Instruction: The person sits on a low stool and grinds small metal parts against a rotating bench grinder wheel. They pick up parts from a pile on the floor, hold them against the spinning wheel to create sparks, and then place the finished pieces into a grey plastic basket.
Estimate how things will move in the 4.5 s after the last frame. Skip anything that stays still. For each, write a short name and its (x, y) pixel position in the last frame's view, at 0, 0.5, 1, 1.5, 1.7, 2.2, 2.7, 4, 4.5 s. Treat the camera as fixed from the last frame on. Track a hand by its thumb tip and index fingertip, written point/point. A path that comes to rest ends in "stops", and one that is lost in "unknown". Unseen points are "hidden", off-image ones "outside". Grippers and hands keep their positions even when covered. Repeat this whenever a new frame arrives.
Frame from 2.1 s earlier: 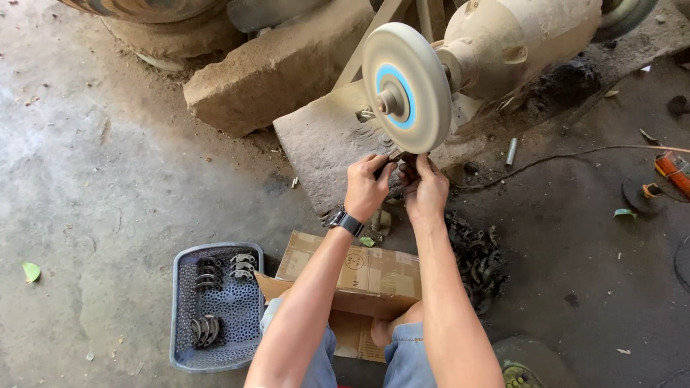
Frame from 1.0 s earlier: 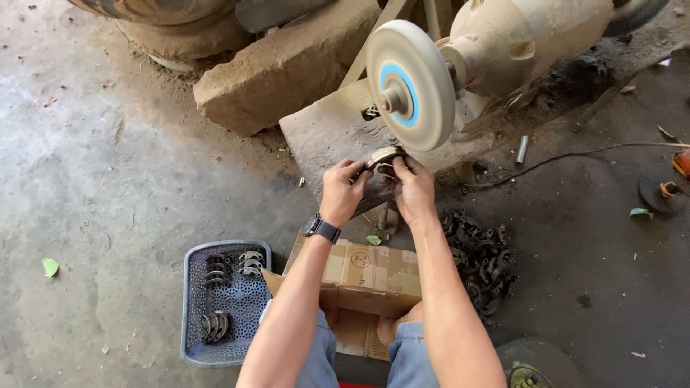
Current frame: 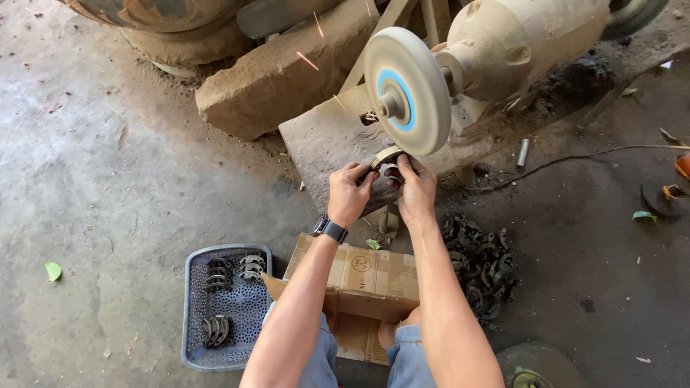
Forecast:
curved metal clutch shoe: (386, 157) (385, 158) (385, 160) (384, 155) (384, 157) (385, 161) (406, 160) (404, 157) (411, 160)
left hand: (375, 174)/(373, 166) (374, 175)/(372, 166) (376, 177)/(373, 170) (374, 173)/(370, 164) (375, 173)/(372, 165) (369, 175)/(366, 165) (395, 160)/(391, 156) (391, 161)/(390, 153) (400, 161)/(397, 156)
right hand: (401, 156)/(395, 153) (402, 156)/(396, 153) (401, 157)/(394, 155) (399, 154)/(393, 152) (401, 155)/(395, 153) (396, 162)/(391, 156) (425, 161)/(418, 159) (425, 160)/(415, 158) (432, 156)/(422, 154)

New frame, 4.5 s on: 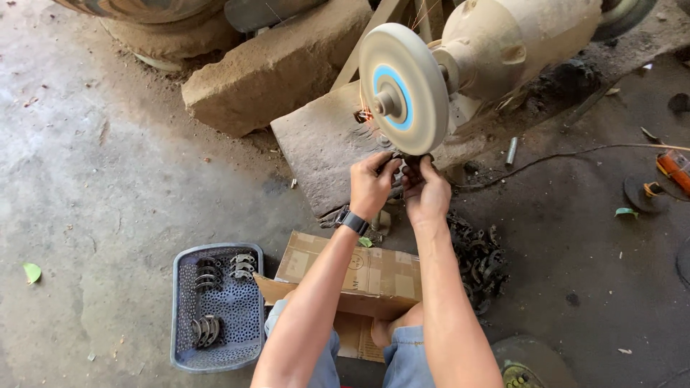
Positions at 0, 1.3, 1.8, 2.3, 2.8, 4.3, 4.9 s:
curved metal clutch shoe: (408, 160) (410, 158) (414, 160) (398, 160) (397, 160) (399, 158) (389, 158)
left hand: (397, 161)/(394, 155) (400, 161)/(395, 151) (402, 164)/(399, 157) (383, 169)/(381, 159) (380, 171)/(378, 160) (388, 169)/(388, 166) (368, 172)/(370, 160)
right hand: (429, 156)/(419, 154) (431, 154)/(421, 151) (432, 158)/(421, 155) (414, 162)/(407, 158) (412, 163)/(407, 158) (418, 157)/(412, 156) (403, 160)/(395, 155)

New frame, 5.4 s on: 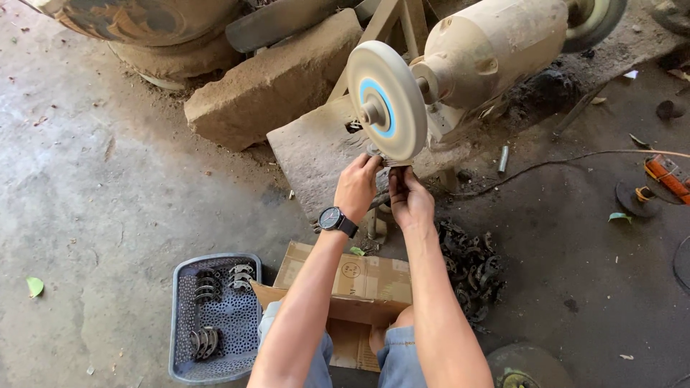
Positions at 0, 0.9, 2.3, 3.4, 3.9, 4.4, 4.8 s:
curved metal clutch shoe: (394, 164) (312, 201) (198, 308) hidden hidden (210, 352) (210, 352)
curved metal clutch shoe: hidden hidden hidden hidden hidden (484, 225) (415, 186)
left hand: (374, 170)/(380, 159) (325, 214)/(326, 197) (227, 306)/(214, 313) (507, 283)/(506, 268) (484, 259)/(483, 244) (446, 240)/(440, 222) (402, 200)/(400, 193)
right hand: (411, 169)/(405, 164) (340, 173)/(328, 173) (211, 251)/(207, 246) (491, 272)/(496, 272) (462, 257)/(462, 258) (480, 231)/(480, 222) (431, 184)/(423, 182)

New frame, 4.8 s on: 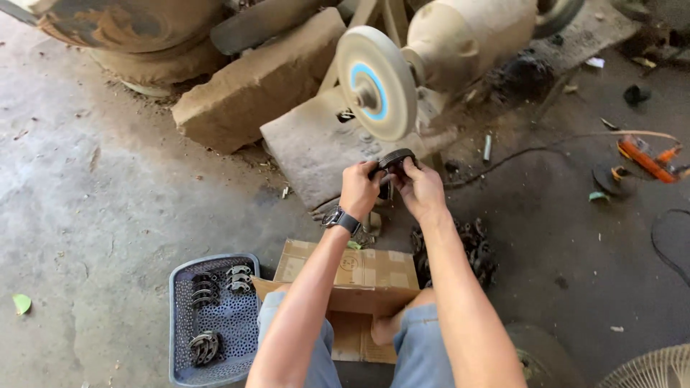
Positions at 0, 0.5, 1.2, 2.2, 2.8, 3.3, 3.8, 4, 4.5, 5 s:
curved metal clutch shoe: (394, 160) (387, 156) (381, 153) (384, 150) (368, 150) (382, 155) (374, 155) (366, 155) (374, 158) (370, 153)
left hand: (383, 172)/(380, 166) (376, 157)/(372, 152) (372, 154)/(369, 150) (375, 159)/(373, 155) (358, 165)/(354, 159) (376, 168)/(371, 162) (368, 166)/(365, 160) (355, 171)/(351, 165) (367, 174)/(362, 170) (361, 170)/(356, 164)
right hand: (408, 157)/(401, 157) (403, 156)/(396, 155) (399, 152)/(391, 150) (401, 149)/(395, 146) (380, 149)/(374, 146) (399, 150)/(393, 149) (392, 151)/(386, 150) (378, 155)/(372, 153) (389, 153)/(382, 152) (383, 151)/(376, 150)

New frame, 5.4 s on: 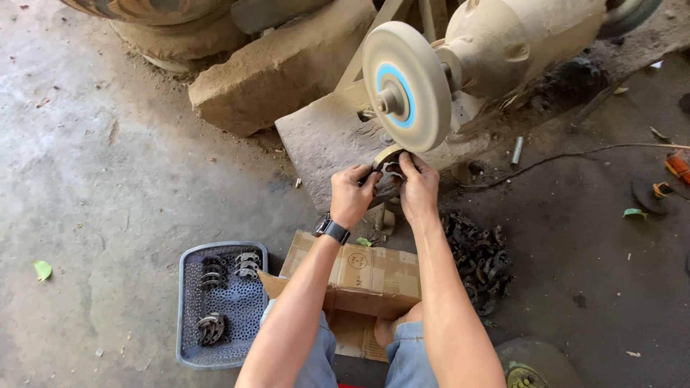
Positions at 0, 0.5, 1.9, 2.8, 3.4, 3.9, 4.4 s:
curved metal clutch shoe: (387, 156) (389, 153) (405, 161) (410, 159) (406, 158) (407, 156) (395, 161)
left hand: (379, 174)/(374, 168) (379, 169)/(374, 162) (394, 161)/(390, 157) (399, 159)/(396, 152) (391, 162)/(389, 154) (397, 159)/(392, 152) (383, 168)/(380, 157)
right hand: (404, 152)/(397, 150) (405, 152)/(397, 149) (423, 160)/(413, 160) (429, 159)/(418, 157) (423, 158)/(412, 158) (426, 156)/(417, 153) (413, 160)/(407, 156)

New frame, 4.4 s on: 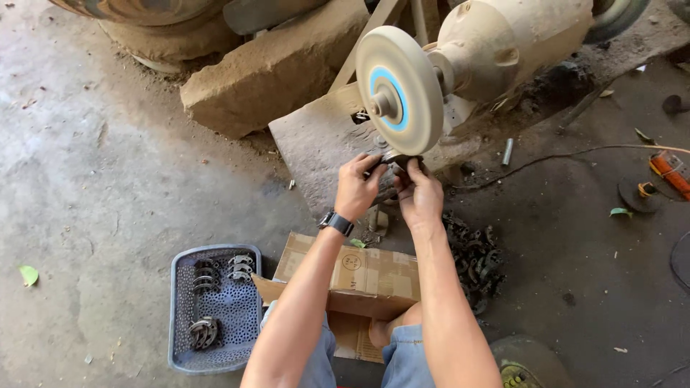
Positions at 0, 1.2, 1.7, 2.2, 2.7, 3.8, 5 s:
left hand: (385, 166)/(382, 155) (377, 166)/(376, 154) (378, 163)/(375, 155) (380, 172)/(376, 165) (381, 173)/(378, 167) (376, 173)/(372, 163) (393, 172)/(391, 173)

